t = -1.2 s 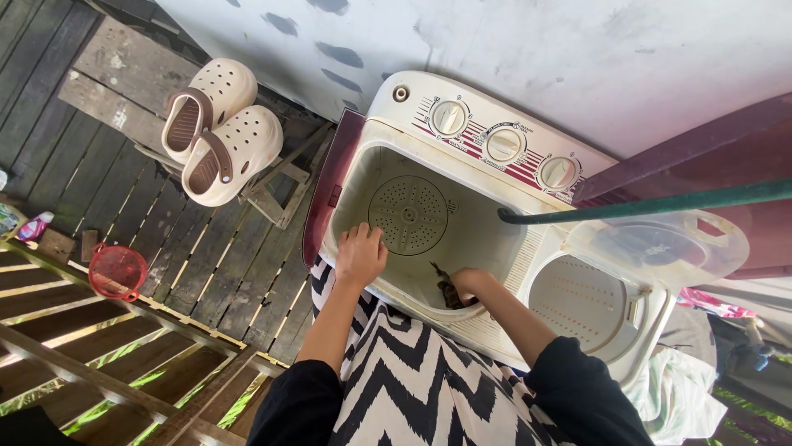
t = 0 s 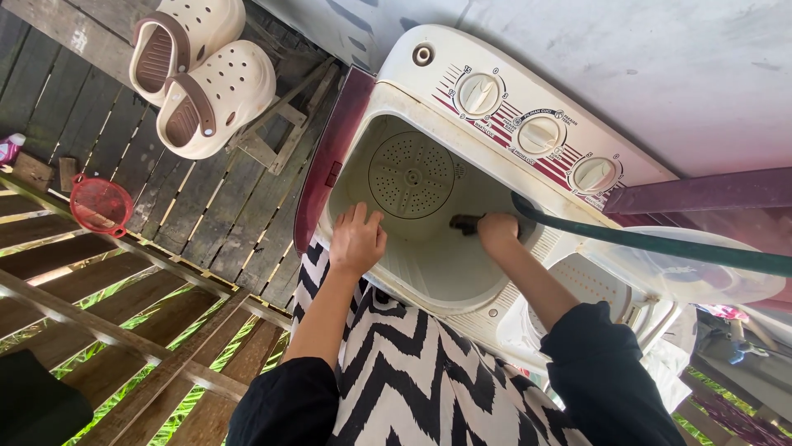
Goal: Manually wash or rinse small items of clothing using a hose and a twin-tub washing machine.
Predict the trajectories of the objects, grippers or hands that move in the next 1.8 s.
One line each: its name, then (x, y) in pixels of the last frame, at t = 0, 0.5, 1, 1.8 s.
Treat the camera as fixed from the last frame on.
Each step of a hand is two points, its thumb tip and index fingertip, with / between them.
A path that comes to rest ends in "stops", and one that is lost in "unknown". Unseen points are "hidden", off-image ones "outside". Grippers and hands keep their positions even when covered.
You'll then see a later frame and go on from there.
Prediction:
dark wet cloth: (465, 224) (466, 256) (458, 253) (402, 264)
right hand: (488, 231)/(490, 227) (495, 268)/(486, 269) (483, 259)/(479, 257) (396, 270)/(388, 261)

